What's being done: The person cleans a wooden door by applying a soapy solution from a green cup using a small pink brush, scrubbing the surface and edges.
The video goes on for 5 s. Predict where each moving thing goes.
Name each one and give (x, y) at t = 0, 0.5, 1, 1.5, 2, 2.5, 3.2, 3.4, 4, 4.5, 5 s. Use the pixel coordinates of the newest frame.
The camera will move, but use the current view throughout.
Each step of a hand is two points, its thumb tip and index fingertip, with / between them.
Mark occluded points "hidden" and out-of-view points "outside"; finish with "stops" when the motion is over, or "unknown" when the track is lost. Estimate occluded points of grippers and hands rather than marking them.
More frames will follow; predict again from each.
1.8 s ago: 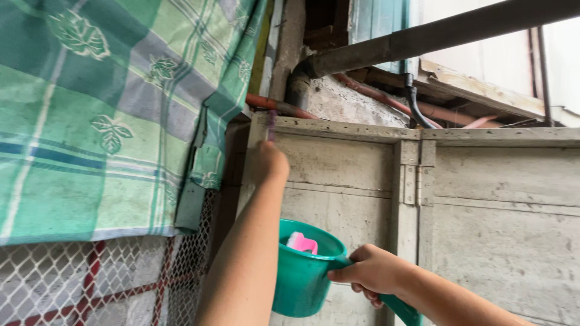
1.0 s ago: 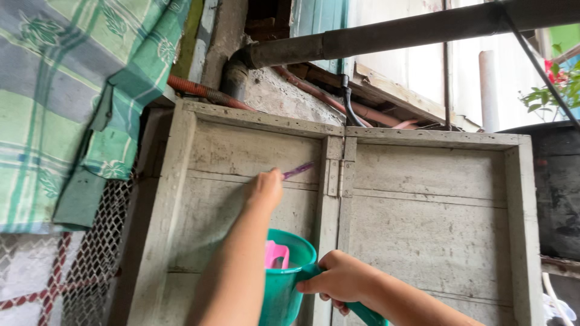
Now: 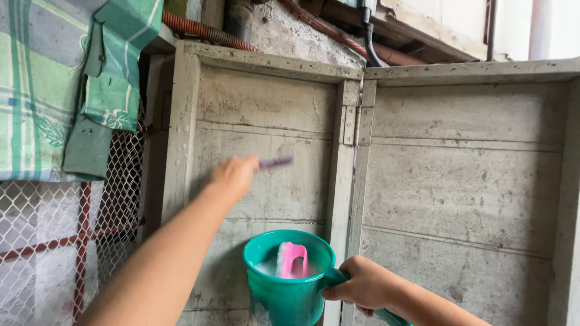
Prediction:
green plastic dipper cup with pink scrub brush: (288, 276) (283, 301) (294, 318) (290, 324) outside outside outside outside outside outside outside
purple toothbrush: (272, 164) (260, 225) (311, 230) (311, 243) (317, 266) (321, 325) outside outside outside outside outside
left hand: (249, 170)/(254, 169) (237, 221)/(240, 222) (294, 229)/(289, 224) (299, 241)/(293, 245) (310, 279)/(305, 292) outside outside outside outside outside outside
right hand: (326, 294)/(343, 299) (322, 321)/(338, 325) outside outside outside outside outside outside outside outside outside

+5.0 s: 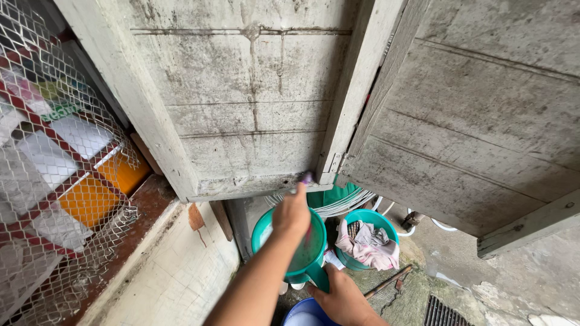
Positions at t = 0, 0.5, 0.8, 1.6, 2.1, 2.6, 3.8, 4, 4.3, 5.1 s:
green plastic dipper cup with pink scrub brush: (304, 246) (289, 236) (290, 236) (229, 238) (226, 238) (228, 240) (257, 237) (276, 234) (268, 239) (271, 234)
purple toothbrush: (304, 181) (272, 184) (286, 181) (191, 183) (191, 185) (202, 237) (199, 187) (263, 183) (305, 189) (281, 173)
left hand: (296, 203)/(300, 185) (263, 203)/(269, 190) (283, 208)/(282, 188) (192, 197)/(195, 185) (186, 206)/(187, 192) (187, 243)/(195, 244) (206, 206)/(204, 195) (260, 208)/(260, 193) (301, 199)/(299, 193) (263, 188)/(272, 179)
right hand: (309, 288)/(324, 280) (308, 282)/(319, 265) (300, 277)/(312, 266) (255, 278)/(267, 268) (250, 277)/(262, 263) (254, 281)/(266, 266) (283, 280)/(293, 268) (294, 279)/(303, 266) (302, 284)/(309, 269) (283, 275)/(293, 264)

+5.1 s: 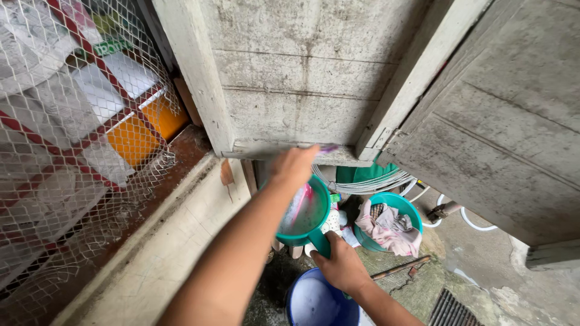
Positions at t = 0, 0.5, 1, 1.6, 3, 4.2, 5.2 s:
green plastic dipper cup with pink scrub brush: (305, 211) (283, 207) (274, 213) (296, 214) (296, 203) (316, 200) (310, 200)
purple toothbrush: (323, 150) (239, 163) (269, 233) (287, 108) (323, 119) (349, 121) (331, 120)
left hand: (302, 163)/(313, 155) (224, 174)/(224, 174) (257, 228)/(258, 230) (256, 119)/(266, 112) (296, 125)/(304, 119) (330, 120)/(327, 125) (308, 115)/(308, 116)
right hand: (314, 254)/(324, 245) (305, 253)/(315, 242) (299, 259)/(307, 235) (323, 266)/(330, 237) (316, 253)/(329, 243) (332, 247)/(341, 237) (334, 252)/(345, 241)

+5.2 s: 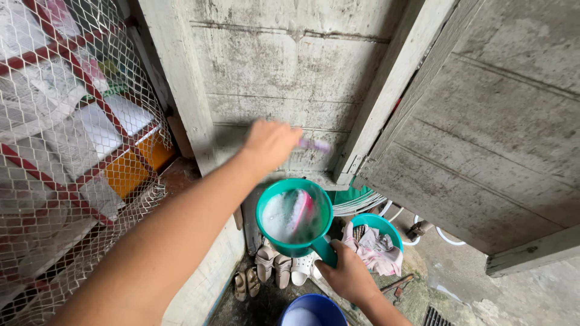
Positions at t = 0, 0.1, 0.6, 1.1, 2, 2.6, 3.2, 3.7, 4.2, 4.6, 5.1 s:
green plastic dipper cup with pink scrub brush: (295, 216) (297, 218) (297, 216) (285, 224) (294, 239) (301, 235) (299, 233) (269, 226) (247, 228) (245, 229) (242, 229)
purple toothbrush: (310, 145) (305, 118) (280, 134) (262, 160) (289, 182) (258, 175) (300, 182) (255, 187) (213, 183) (211, 181) (231, 243)
left hand: (290, 141)/(290, 142) (277, 116)/(281, 113) (252, 136)/(260, 132) (242, 160)/(246, 158) (272, 186)/(272, 187) (249, 185)/(253, 189) (294, 202)/(297, 202) (240, 202)/(240, 205) (208, 200)/(206, 200) (203, 197)/(201, 196) (212, 242)/(215, 242)
right hand: (317, 263)/(327, 253) (320, 266)/(329, 256) (318, 264)/(329, 256) (307, 272)/(317, 261) (321, 288)/(330, 271) (322, 281)/(331, 267) (314, 274)/(322, 268) (286, 268)/(295, 262) (268, 268)/(278, 262) (267, 269)/(277, 261) (268, 269)/(276, 257)

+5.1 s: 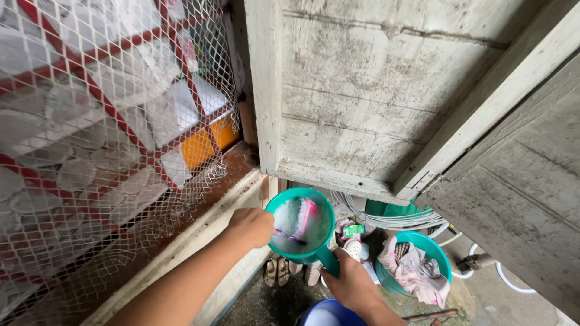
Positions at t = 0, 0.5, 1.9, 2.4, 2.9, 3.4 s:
green plastic dipper cup with pink scrub brush: (300, 225) (305, 223) (333, 229) (346, 230) (358, 237) (359, 234)
purple toothbrush: (286, 236) (299, 234) (390, 96) (447, 60) (404, 134) (332, 201)
left hand: (269, 232)/(271, 232) (286, 232)/(283, 230) (359, 108)/(359, 102) (413, 91)/(404, 97) (377, 140)/(372, 140) (334, 232)/(313, 207)
right hand: (322, 271)/(330, 260) (323, 271)/(334, 258) (354, 280)/(365, 271) (361, 284)/(372, 272) (375, 293)/(385, 283) (368, 292)/(383, 278)

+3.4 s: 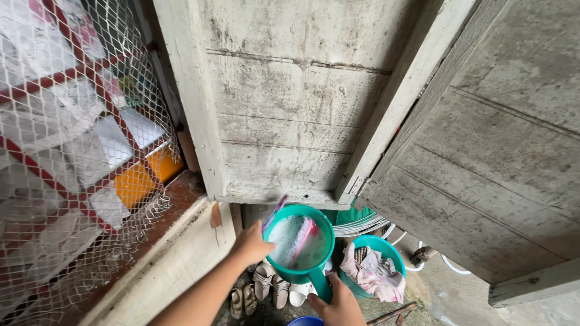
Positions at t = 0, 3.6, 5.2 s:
purple toothbrush: (273, 216) (203, 95) (240, 110)
left hand: (277, 245)/(256, 223) (214, 114)/(214, 111) (200, 137)/(205, 132)

